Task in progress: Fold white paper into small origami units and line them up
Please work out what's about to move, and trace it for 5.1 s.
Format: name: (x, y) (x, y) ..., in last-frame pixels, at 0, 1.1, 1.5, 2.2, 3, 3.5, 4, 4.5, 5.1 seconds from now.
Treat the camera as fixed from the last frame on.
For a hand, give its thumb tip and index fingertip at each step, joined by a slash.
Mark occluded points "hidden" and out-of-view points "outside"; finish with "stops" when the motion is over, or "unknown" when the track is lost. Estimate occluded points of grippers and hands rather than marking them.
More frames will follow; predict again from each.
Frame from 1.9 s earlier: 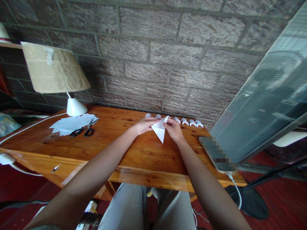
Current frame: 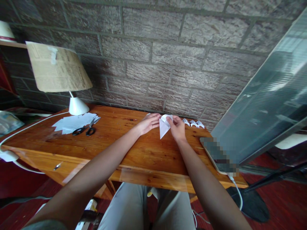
left hand: (160, 115)/(160, 115) (165, 121)/(164, 117) stops

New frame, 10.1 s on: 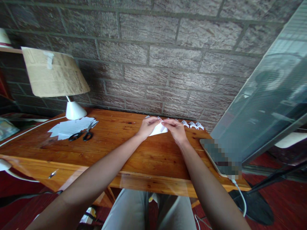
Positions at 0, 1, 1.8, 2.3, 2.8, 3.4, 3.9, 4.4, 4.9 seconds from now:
right hand: (163, 123)/(163, 121) (165, 121)/(164, 120) (164, 122)/(163, 120) (164, 122)/(164, 122) (163, 123)/(163, 123) (158, 125)/(160, 124) stops

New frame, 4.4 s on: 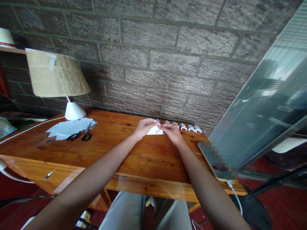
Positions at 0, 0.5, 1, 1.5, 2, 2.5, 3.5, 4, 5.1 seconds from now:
right hand: (159, 126)/(159, 128) (160, 126)/(157, 128) (159, 125)/(159, 126) (161, 123)/(158, 126) (162, 122)/(160, 127) (161, 123)/(159, 125) (163, 121)/(162, 124) (162, 123)/(160, 126) (159, 126)/(159, 127)

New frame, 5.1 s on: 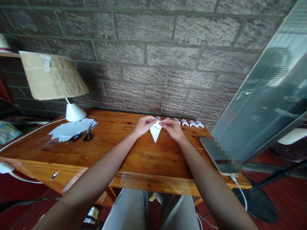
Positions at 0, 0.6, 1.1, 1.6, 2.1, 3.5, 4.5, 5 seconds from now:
white folded origami paper: (155, 130) (158, 126) (159, 127) (160, 127) (160, 127) (161, 126) (159, 124) (158, 123)

